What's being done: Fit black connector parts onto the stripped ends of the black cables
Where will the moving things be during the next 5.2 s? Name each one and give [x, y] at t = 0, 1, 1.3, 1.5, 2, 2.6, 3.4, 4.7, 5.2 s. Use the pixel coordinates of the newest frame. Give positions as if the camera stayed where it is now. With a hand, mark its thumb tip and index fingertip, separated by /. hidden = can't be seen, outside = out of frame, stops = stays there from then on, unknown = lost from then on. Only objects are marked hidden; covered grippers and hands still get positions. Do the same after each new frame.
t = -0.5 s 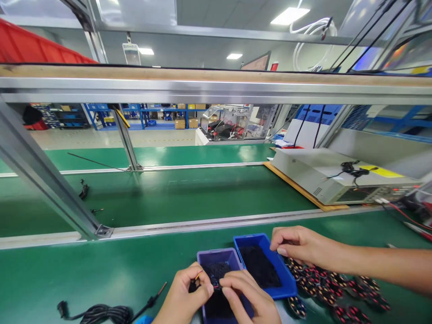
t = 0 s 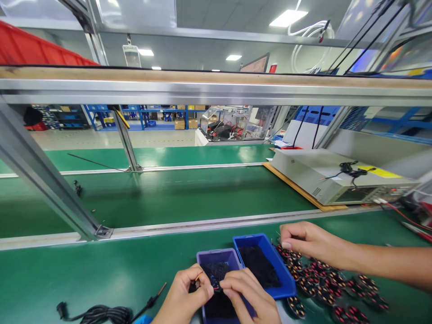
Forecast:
black cable with stripped wire ends: [194, 290] [195, 291] [194, 291] [195, 293] [195, 291] [199, 298] [203, 304] [209, 305] [211, 309]
left hand: [211, 283]/[207, 294] [217, 285]/[207, 296] [218, 284]/[208, 296] [218, 285]/[209, 298] [218, 283]/[209, 295] [212, 290]/[204, 289] [208, 276]/[210, 292] [214, 292]/[211, 295] [214, 289]/[210, 294]
right hand: [230, 281]/[221, 290] [230, 285]/[221, 284] [230, 286]/[220, 288] [231, 284]/[221, 287] [230, 286]/[219, 288] [226, 290]/[215, 281] [216, 279]/[215, 293] [230, 282]/[223, 289] unknown

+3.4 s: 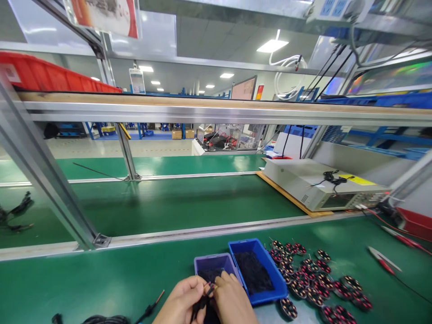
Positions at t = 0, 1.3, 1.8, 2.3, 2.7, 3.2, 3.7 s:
black cable with stripped wire ends: [200, 304] [205, 307] [207, 310] [209, 311] stops
left hand: [205, 276]/[206, 294] [210, 291]/[208, 296] [210, 288]/[207, 296] [211, 286]/[205, 298] [212, 288]/[206, 301] [213, 291]/[208, 302] [211, 287]/[208, 300]
right hand: [212, 285]/[211, 299] [225, 282]/[218, 289] unknown

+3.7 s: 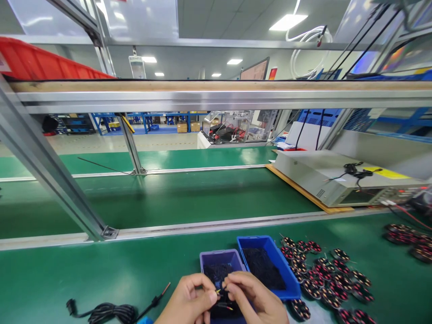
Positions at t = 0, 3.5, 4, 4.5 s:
black cable with stripped wire ends: [217, 310] [131, 210] stops
left hand: [218, 286]/[214, 297] [179, 314]/outside unknown
right hand: [232, 285]/[226, 278] [224, 282]/[221, 292] [219, 277]/[211, 288] [218, 277]/[215, 283]

